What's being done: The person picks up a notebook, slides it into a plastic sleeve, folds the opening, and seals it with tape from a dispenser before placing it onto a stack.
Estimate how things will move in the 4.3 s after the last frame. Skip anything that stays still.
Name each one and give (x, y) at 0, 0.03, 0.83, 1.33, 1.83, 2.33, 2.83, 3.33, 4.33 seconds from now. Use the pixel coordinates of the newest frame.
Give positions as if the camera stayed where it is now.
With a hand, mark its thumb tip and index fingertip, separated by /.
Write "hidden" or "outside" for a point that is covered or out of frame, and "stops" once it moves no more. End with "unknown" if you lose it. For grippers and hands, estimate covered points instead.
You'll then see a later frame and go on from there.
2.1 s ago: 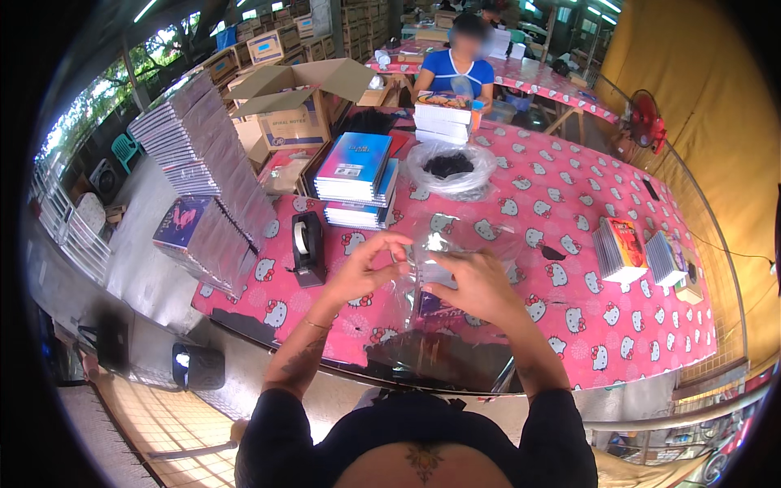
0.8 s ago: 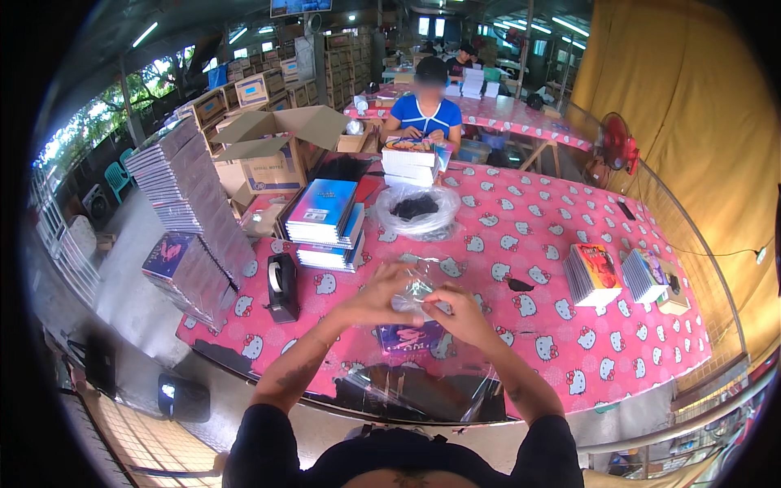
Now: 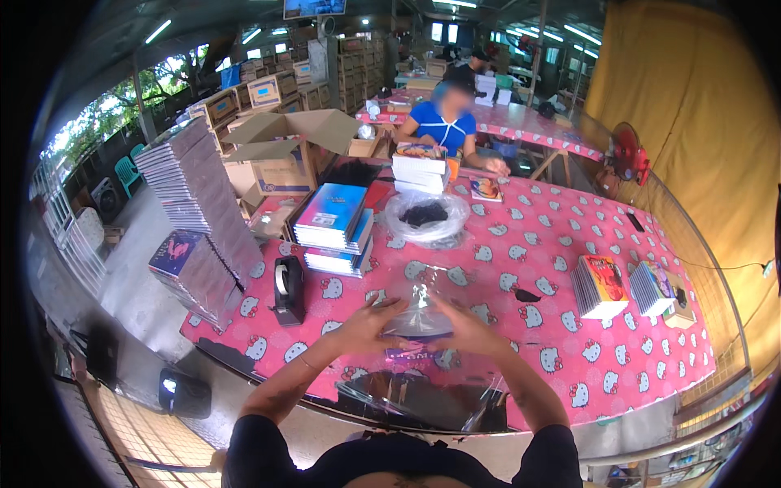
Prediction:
bundle of purple and blue spiral notebooks: (417, 338) (416, 336) (414, 334) (413, 331) (417, 330) (415, 333) (355, 321) (159, 251) (169, 243)
clear plastic wrapping sheet: (419, 317) (420, 316) (417, 314) (411, 313) (414, 313) (418, 318) (354, 311) (162, 252) (171, 246)
bundle of purple and blue spiral notebooks: (332, 213) (332, 213) (332, 213) (332, 213) (332, 213) (332, 213) (332, 213) (332, 213) (311, 239)
left hand: (401, 327)/(407, 308) (402, 329)/(407, 312) (415, 305)/(410, 305) (277, 303)/(279, 306) (292, 292)/(288, 293) (423, 312)/(424, 307) (341, 344)/(323, 315) (145, 262)/(149, 280) (284, 241)/(277, 216)
right hand: (432, 336)/(428, 300) (429, 340)/(427, 308) (428, 313)/(427, 302) (430, 309)/(429, 300) (435, 310)/(434, 298) (431, 316)/(436, 292) (402, 308)/(397, 269) (365, 202)/(373, 204) (315, 220)/(326, 182)

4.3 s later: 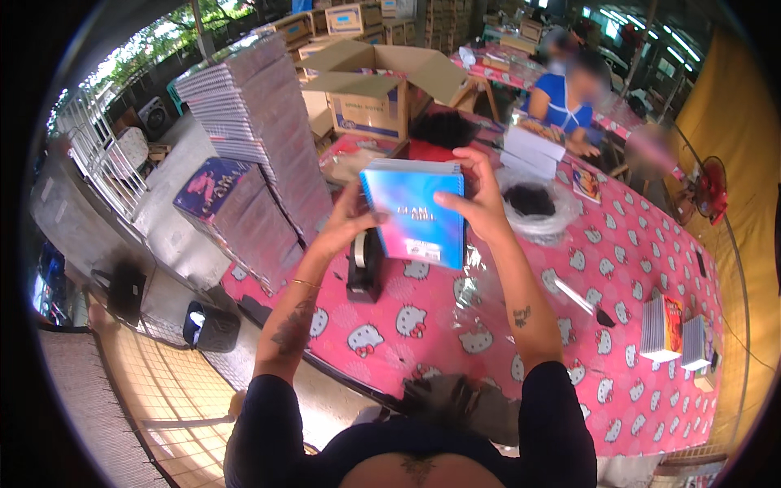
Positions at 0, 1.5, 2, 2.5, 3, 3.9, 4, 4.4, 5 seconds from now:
bundle of purple and blue spiral notebooks: (415, 213) (387, 323) (487, 344) (519, 338) stops
clear plastic wrapping sheet: (494, 305) (494, 305) (494, 305) (494, 305) (501, 365) (507, 360) (520, 350) (515, 334) (528, 341)
left hand: (384, 215)/(375, 176) (374, 345)/(364, 302) (473, 329)/(466, 323) (507, 322)/(485, 314) (439, 384)/(439, 379) (432, 360)/(436, 354) (456, 327)/(459, 321) (473, 304)/(473, 313) (460, 305)/(456, 309)
right hand: (438, 201)/(458, 153) (388, 348)/(397, 304) (516, 359)/(516, 348) (546, 351)/(544, 355) (497, 417)/(498, 411) (539, 410)/(539, 404) (564, 385)/(561, 381) (552, 357)/(546, 355) (588, 377)/(599, 373)

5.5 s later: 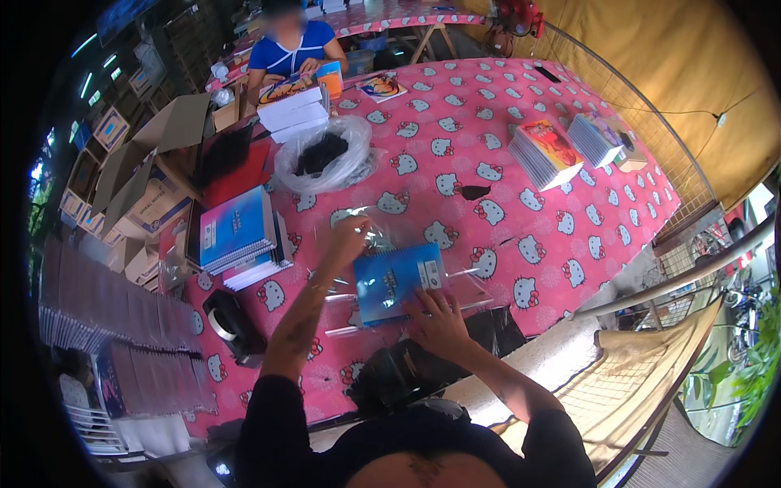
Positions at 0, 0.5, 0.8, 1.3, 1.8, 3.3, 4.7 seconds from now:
bundle of purple and blue spiral notebooks: (399, 284) (398, 283) (401, 284) (397, 281) (396, 282) (399, 282) (377, 312)
clear plastic wrapping sheet: (400, 276) (400, 267) (403, 265) (404, 281) (400, 285) (406, 282) (375, 312)
left hand: (366, 225)/(366, 222) (384, 223)/(382, 216) (389, 234)/(390, 222) (407, 295)/(404, 286) (408, 298)/(406, 288) (409, 288)/(402, 297) (237, 344)/(235, 345)
right hand: (409, 331)/(407, 302) (411, 331)/(407, 304) (404, 332)/(401, 302) (394, 337)/(392, 304) (415, 313)/(412, 285) (424, 317)/(418, 295) (395, 305)/(376, 287)

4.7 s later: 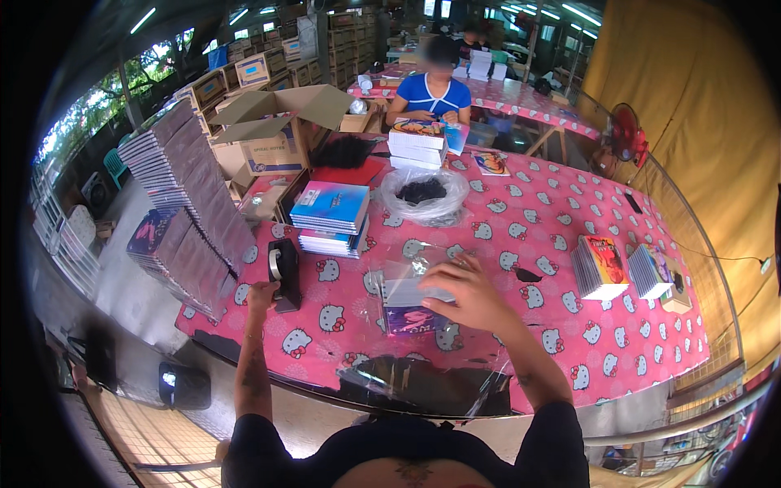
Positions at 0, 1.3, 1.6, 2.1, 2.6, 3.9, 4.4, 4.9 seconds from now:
left hand: (278, 286)/(275, 287) (405, 273)/(414, 270) (428, 277)/(434, 252) (393, 263)/(396, 252) (408, 298)/(409, 269) (282, 297)/(282, 298) (409, 269)/(411, 264) (433, 303)/(431, 274)
right hand: (429, 305)/(423, 285) (451, 314)/(452, 286) (435, 322)/(422, 298) (409, 266)/(402, 264) (435, 293)/(427, 268) (439, 282)/(437, 271) (435, 283)/(432, 265) (391, 359)/(382, 346)

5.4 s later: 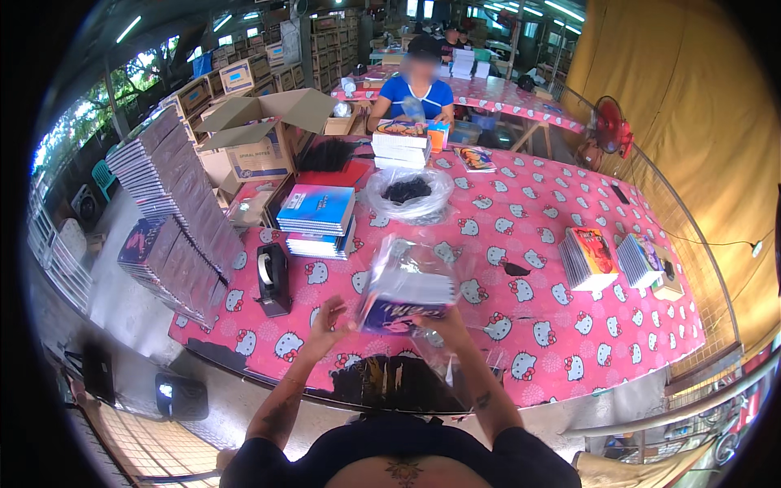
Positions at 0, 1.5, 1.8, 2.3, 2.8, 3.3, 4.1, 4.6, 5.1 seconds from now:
bundle of purple and blue spiral notebooks: (406, 299) (378, 314) (398, 312) stops
clear plastic wrapping sheet: (409, 281) (375, 290) (401, 295) stops
left hand: (356, 325)/(343, 296) (351, 288)/(357, 277) (364, 283)/(370, 278) (403, 288)/(406, 251) (372, 291)/(371, 273) (375, 309)/(379, 282) (386, 288)/(387, 277) (266, 295)/(268, 300) (285, 256)/(282, 254)
right hand: (412, 320)/(417, 295) (358, 308)/(362, 289) (436, 308)/(442, 292) (405, 318)/(396, 302) (393, 278)/(394, 270) (412, 319)/(402, 287) (405, 296)/(401, 275) stops

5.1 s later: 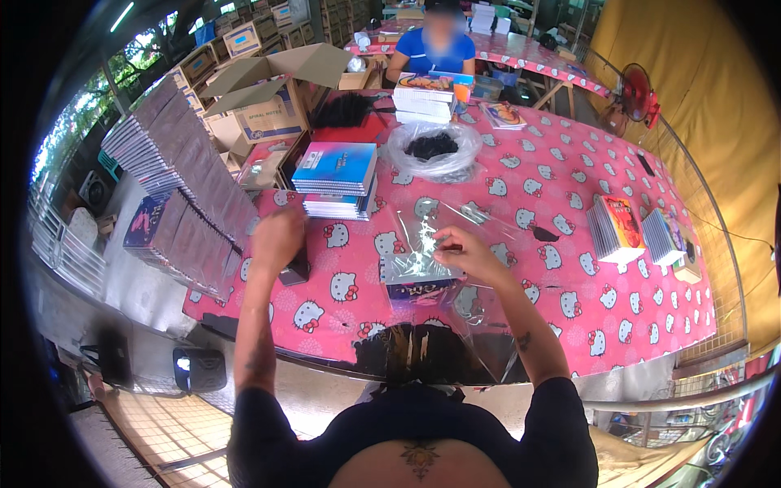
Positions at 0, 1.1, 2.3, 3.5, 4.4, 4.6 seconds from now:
bundle of purple and blue spiral notebooks: (421, 279) (171, 255) (140, 210) stops
clear plastic wrapping sheet: (421, 259) (167, 246) (144, 212) stops
bundle of blue spiral notebooks: (336, 167) (336, 167) (355, 147) (407, 286) (411, 303) (414, 302)
left hand: (301, 221)/(297, 219) (149, 271)/(137, 265) (340, 137)/(327, 121) (383, 294)/(397, 257) (396, 322)/(384, 281) (401, 322)/(384, 256)
right hand: (437, 257)/(435, 241) (451, 320)/(457, 298) (442, 323)/(459, 300) (429, 307)/(465, 262) (413, 326)/(438, 294) (414, 325)/(439, 292)

